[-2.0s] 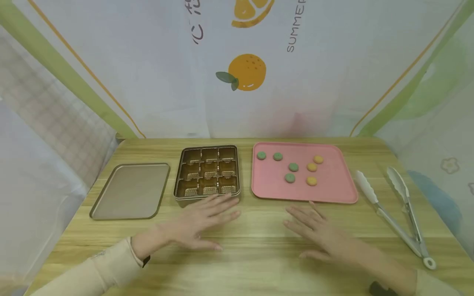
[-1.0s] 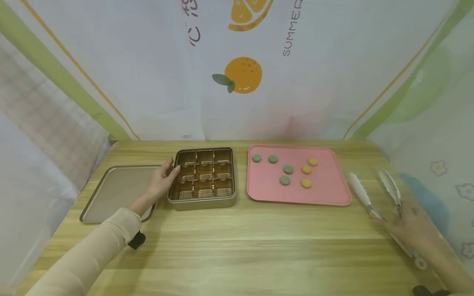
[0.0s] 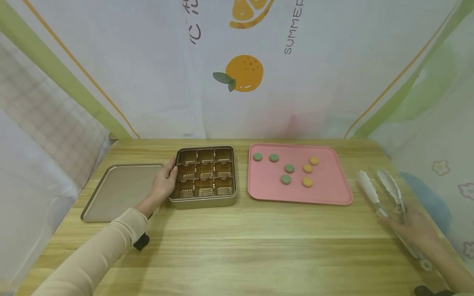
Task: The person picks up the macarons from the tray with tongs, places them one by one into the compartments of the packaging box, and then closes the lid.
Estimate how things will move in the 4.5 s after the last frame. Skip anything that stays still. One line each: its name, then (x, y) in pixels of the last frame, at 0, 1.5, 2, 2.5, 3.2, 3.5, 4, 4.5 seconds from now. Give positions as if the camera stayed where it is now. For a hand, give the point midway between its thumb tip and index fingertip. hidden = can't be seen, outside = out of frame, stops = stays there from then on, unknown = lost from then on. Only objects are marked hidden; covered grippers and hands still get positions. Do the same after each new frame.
white-tipped metal tongs: (393, 216) (338, 194) (337, 193) (304, 185) (251, 182) (247, 181) (247, 182) (284, 172)
yellow macaron: (307, 182) (307, 182) (308, 181) (269, 175) (222, 185) (220, 185) (223, 188) (226, 191)
right hand: (387, 208) (345, 199) (345, 199) (310, 192) (259, 188) (255, 186) (254, 186) (289, 179)

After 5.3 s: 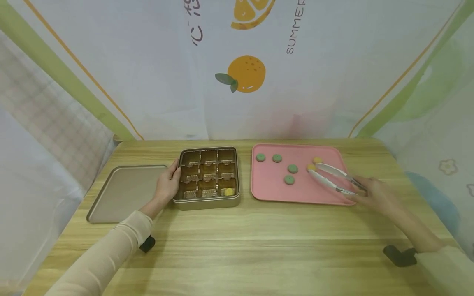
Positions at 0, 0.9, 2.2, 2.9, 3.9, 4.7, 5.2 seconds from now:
white-tipped metal tongs: (340, 182) (338, 180) (266, 179) (235, 186) (236, 186) (329, 170) (340, 173)
yellow macaron: (311, 168) (312, 166) (235, 170) (206, 186) hidden (212, 193) (212, 193)
right hand: (346, 187) (345, 187) (274, 187) (242, 186) (246, 187) (330, 178) (347, 179)

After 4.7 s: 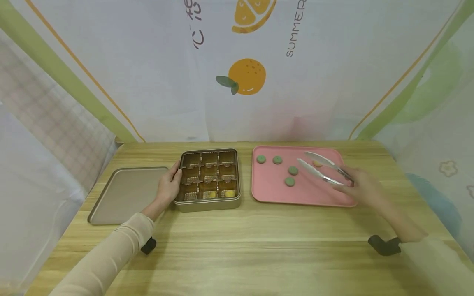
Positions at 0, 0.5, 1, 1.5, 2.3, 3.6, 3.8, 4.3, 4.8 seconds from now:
white-tipped metal tongs: (329, 172) (340, 174) (340, 175) (340, 175) (318, 170) (213, 189) (213, 189) (215, 191) (260, 184)
yellow macaron: (317, 163) (317, 163) (318, 162) (318, 161) (291, 155) (185, 189) (185, 189) (188, 192) (190, 196)
right hand: (331, 179) (347, 180) (346, 180) (345, 180) (320, 179) (218, 190) (218, 190) (221, 192) (263, 191)

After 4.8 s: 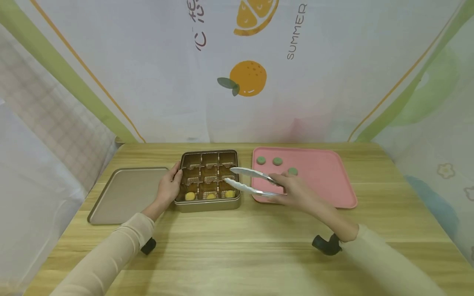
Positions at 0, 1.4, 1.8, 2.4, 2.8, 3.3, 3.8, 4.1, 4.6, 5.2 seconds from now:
white-tipped metal tongs: (260, 184) (317, 194) (317, 195) (315, 194) (315, 194) (316, 194) (304, 185) (277, 177) (253, 174) (250, 174)
green macaron: (289, 182) (289, 182) (289, 182) (288, 181) (288, 181) (289, 180) (276, 172) (249, 165) (227, 167) (224, 169)
right hand: (263, 192) (325, 202) (324, 201) (323, 200) (322, 201) (323, 201) (309, 192) (284, 185) (259, 180) (256, 178)

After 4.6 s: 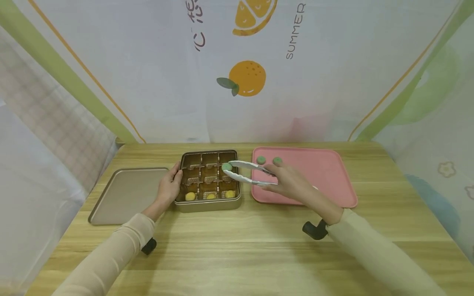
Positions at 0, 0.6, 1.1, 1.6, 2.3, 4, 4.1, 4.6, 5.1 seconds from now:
white-tipped metal tongs: (253, 174) (250, 173) (250, 174) (255, 175) (306, 177) (316, 183) stops
green macaron: (227, 167) (224, 169) (226, 174) (228, 178) stops
right hand: (259, 180) (255, 178) (254, 178) (260, 182) (311, 185) (322, 193) stops

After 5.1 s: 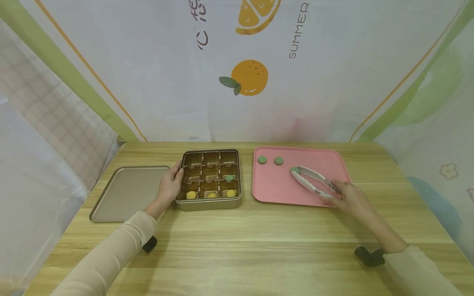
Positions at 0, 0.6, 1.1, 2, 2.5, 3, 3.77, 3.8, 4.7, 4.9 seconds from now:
white-tipped metal tongs: (318, 183) (313, 178) (283, 169) (236, 174) (235, 174) (235, 175) (281, 170) (283, 170) (299, 172) (299, 172)
green macaron: (295, 170) (289, 164) (257, 156) (211, 168) (210, 170) (210, 173) (211, 179) stops
right hand: (323, 194) (317, 189) (288, 178) (242, 178) (240, 179) (241, 180) (286, 181) (288, 181) (306, 183) (306, 183)

